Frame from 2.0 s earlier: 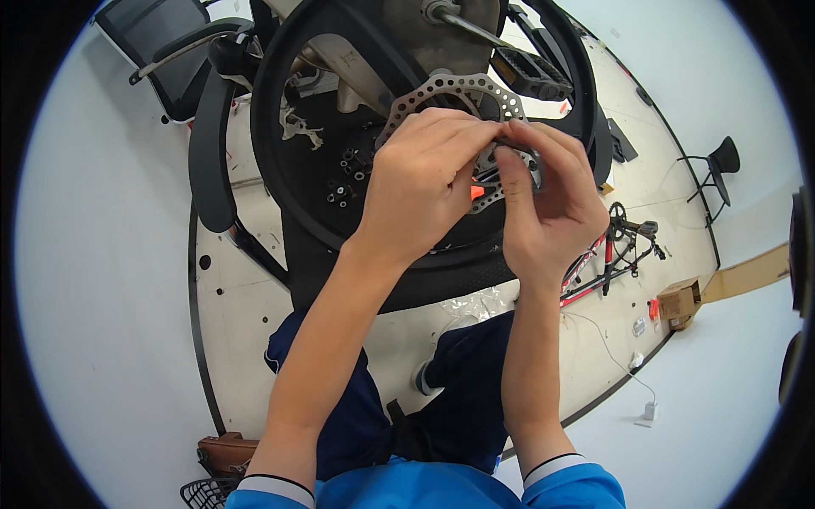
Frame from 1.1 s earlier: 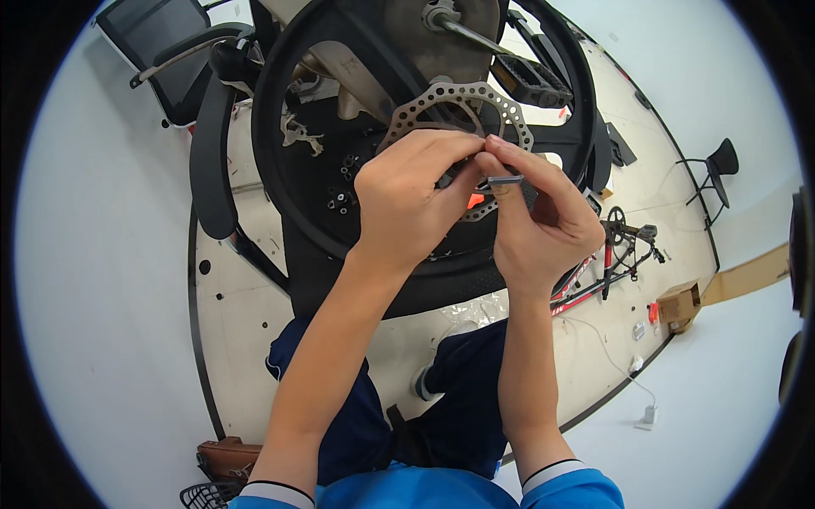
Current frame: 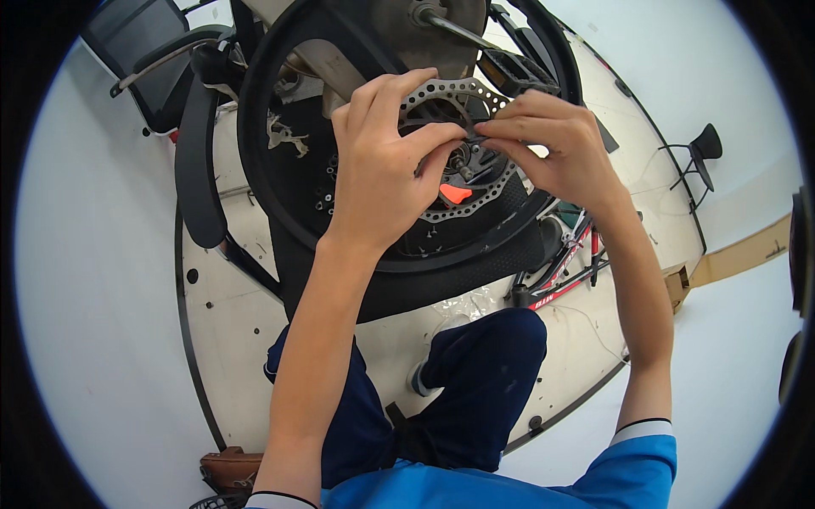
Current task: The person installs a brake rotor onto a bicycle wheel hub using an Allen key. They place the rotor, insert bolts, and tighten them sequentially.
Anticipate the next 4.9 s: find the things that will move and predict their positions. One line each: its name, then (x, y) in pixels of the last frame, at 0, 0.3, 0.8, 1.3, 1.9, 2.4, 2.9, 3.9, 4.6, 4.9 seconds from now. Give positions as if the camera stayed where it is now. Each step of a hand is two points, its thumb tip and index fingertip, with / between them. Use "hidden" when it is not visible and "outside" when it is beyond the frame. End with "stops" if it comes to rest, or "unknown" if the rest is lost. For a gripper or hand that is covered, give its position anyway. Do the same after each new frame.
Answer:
black L-shaped Allen key: (479, 135) (472, 128) (486, 152) (534, 118) (532, 158) (527, 156) (516, 164) hidden (512, 171) (503, 208)
left hand: (449, 147)/(458, 131) (447, 144)/(458, 129) (442, 140)/(459, 126) (403, 178)/(417, 147) (421, 235)/(426, 233) (440, 267)/(448, 266) (407, 145)/(409, 141) (427, 146)/(426, 139) (426, 147)/(431, 139) (429, 150)/(433, 138)
right hand: (496, 147)/(487, 127) (493, 134)/(487, 117) (478, 156)/(481, 144) (527, 128)/(527, 124) (524, 163)/(519, 165) (520, 165)/(516, 165) (509, 168)/(508, 169) (524, 106)/(529, 113) (467, 165)/(488, 160) (454, 174)/(476, 174)

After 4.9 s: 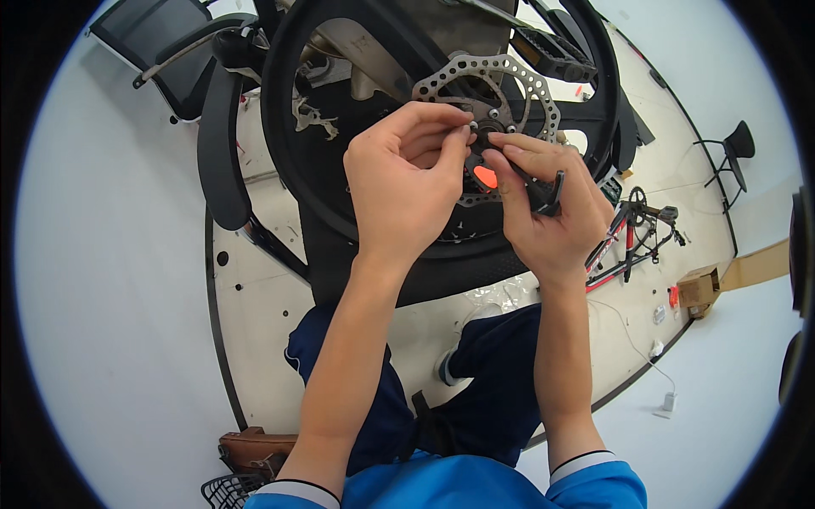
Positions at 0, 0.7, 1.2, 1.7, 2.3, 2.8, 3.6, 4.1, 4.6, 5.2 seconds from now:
black L-shaped Allen key: (540, 193) (511, 190) (522, 155) (512, 154) (522, 169) (530, 182) hidden hidden hidden hidden
left hand: (462, 131)/(466, 118) (460, 149)/(485, 125) (462, 145)/(482, 123) (468, 144)/(480, 119) (458, 146)/(481, 124) (466, 143)/(479, 120) (468, 140)/(470, 122) (470, 138)/(467, 131) (476, 145)/(468, 143) (477, 138)/(474, 139)
right hand: (488, 156)/(511, 156) (502, 167)/(487, 139) (496, 147)/(504, 121) (477, 154)/(487, 119) (482, 157)/(488, 140) (488, 161)/(488, 134) (507, 124)/(497, 106) (508, 114)/(494, 107) (489, 119)/(495, 120) (499, 107)/(490, 100)

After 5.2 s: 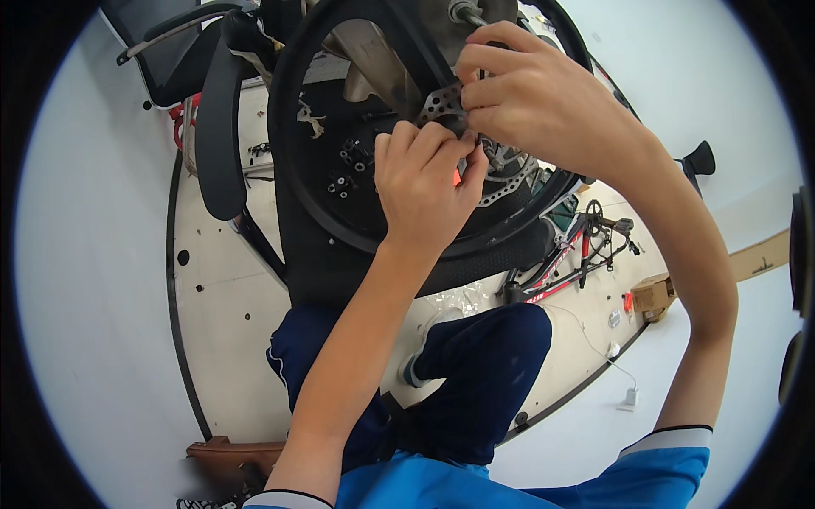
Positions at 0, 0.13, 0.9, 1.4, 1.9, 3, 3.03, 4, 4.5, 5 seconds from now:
black L-shaped Allen key: hidden hidden (485, 115) (505, 131) (495, 144) (516, 151) (517, 164) hidden hidden (543, 175)
small silver rotor bolt: hidden hidden hidden hidden hidden hidden hidden (444, 197) (443, 152) (451, 151)
left hand: (470, 148)/(470, 149) (473, 148)/(472, 149) (472, 141)/(470, 145) (471, 145)/(468, 142) (451, 144)/(460, 137) (430, 202)/(444, 196) (435, 214)/(447, 209) (434, 206)/(441, 194) (437, 156)/(435, 145) (437, 156)/(452, 145)
right hand: (497, 123)/(490, 116) (497, 122)/(491, 115) (505, 97)/(499, 80) (523, 132)/(531, 116) (509, 150)/(522, 140) (508, 124)/(521, 150) (522, 120)/(529, 148) (561, 149)/(551, 178) (542, 152)/(537, 181) (537, 201)/(526, 193)

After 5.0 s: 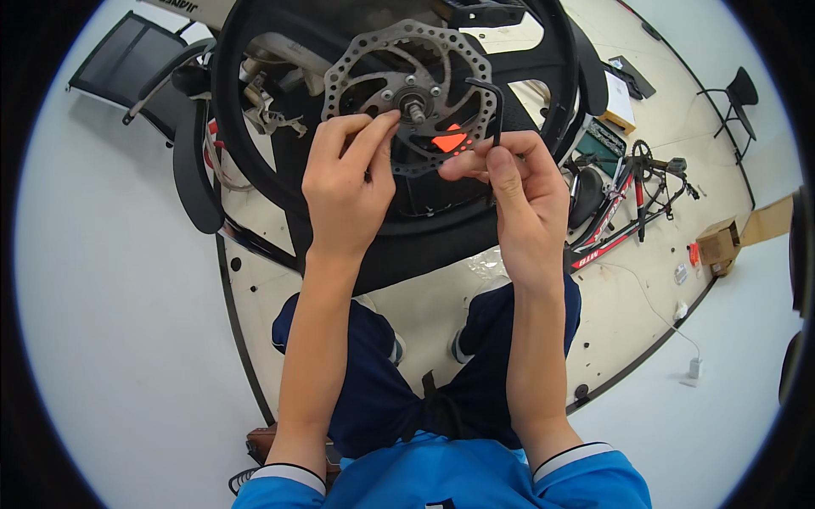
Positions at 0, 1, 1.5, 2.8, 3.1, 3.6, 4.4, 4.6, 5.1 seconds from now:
black L-shaped Allen key: (498, 115) (492, 136) (487, 126) (485, 127) (481, 128) (451, 160) (459, 163) stops
left hand: (385, 126)/(392, 111) (398, 126)/(399, 107) (400, 127)/(401, 106) (395, 133)/(405, 109) (399, 133)/(408, 108) (395, 136)/(397, 113) (400, 140)/(406, 112) (407, 138)/(409, 119) (401, 135)/(403, 110)
right hand: (496, 147)/(484, 141) (454, 133)/(470, 125) (454, 124)/(465, 115) (447, 124)/(457, 119) (445, 125)/(455, 119) (413, 144)/(419, 132) (420, 138)/(437, 139) (421, 135)/(440, 141) (422, 146)/(438, 146)

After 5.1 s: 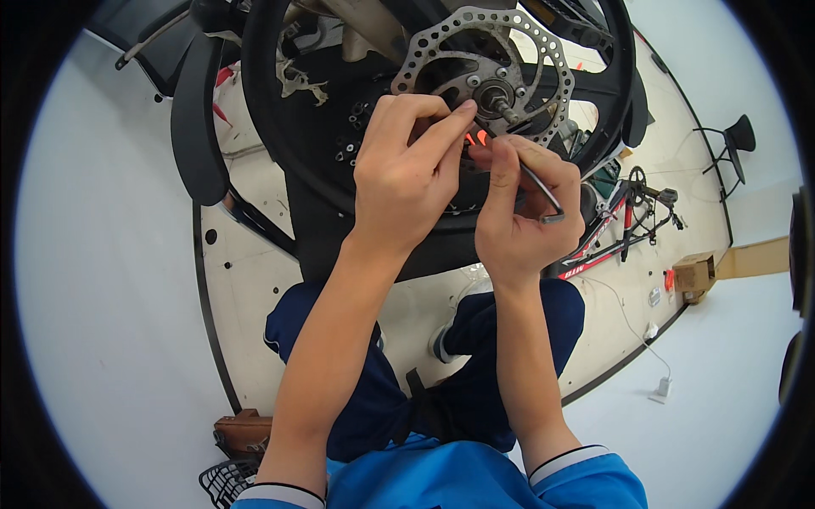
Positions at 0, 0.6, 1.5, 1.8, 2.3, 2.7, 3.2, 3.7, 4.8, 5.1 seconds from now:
black L-shaped Allen key: (530, 174) (534, 172) (520, 174) (532, 174) (534, 178) (536, 180) (546, 169) (528, 171) (522, 171) (537, 173)
left hand: (456, 126)/(473, 100) (459, 129)/(474, 107) (457, 120)/(462, 104) (459, 125)/(470, 104) (460, 132)/(478, 104) (459, 129)/(475, 101) (461, 124)/(466, 106) (464, 132)/(467, 105) (469, 135)/(479, 108) (468, 139)/(488, 108)
right hand: (487, 144)/(506, 148) (490, 136)/(511, 141) (498, 149)/(499, 138) (503, 145)/(510, 133) (481, 143)/(511, 131) (486, 144)/(500, 127) (503, 140)/(517, 127) (492, 139)/(511, 125) (488, 138)/(508, 123) (493, 150)/(511, 129)

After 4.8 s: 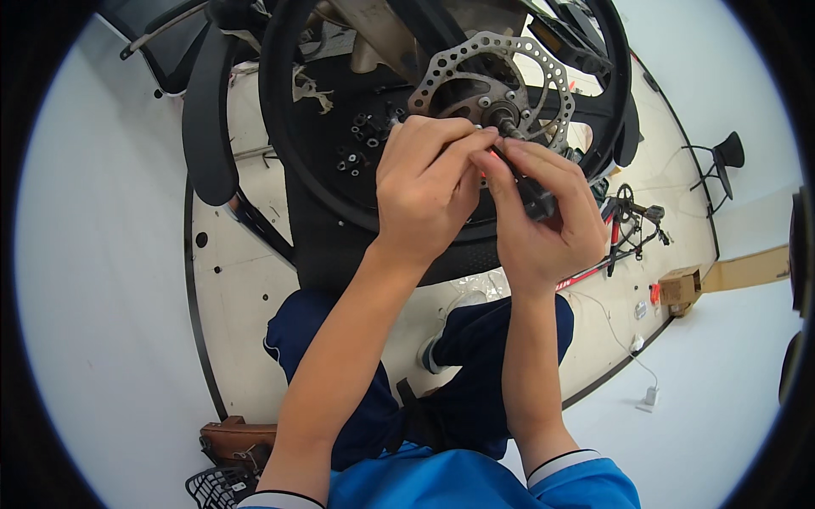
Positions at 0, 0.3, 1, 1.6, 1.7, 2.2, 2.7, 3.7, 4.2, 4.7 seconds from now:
black L-shaped Allen key: (525, 188) (539, 191) (539, 190) (552, 192) (547, 215) (534, 194) (508, 179) (502, 154) (499, 149) (495, 142)
left hand: (475, 153)/(487, 128) (473, 157)/(495, 128) (483, 156)/(495, 131) (482, 148)/(492, 131) (479, 156)/(487, 140) (467, 156)/(485, 136) (438, 147)/(451, 132) (468, 152)/(471, 147) (469, 147)/(465, 145) (476, 133)/(471, 132)
right hand: (494, 157)/(514, 143) (499, 168)/(517, 149) (492, 170)/(522, 150) (502, 158)/(529, 166) (488, 165)/(523, 169) (496, 167)/(502, 143) (501, 189)/(509, 180) (455, 179)/(461, 155) (446, 169)/(437, 148) (470, 157)/(459, 144)

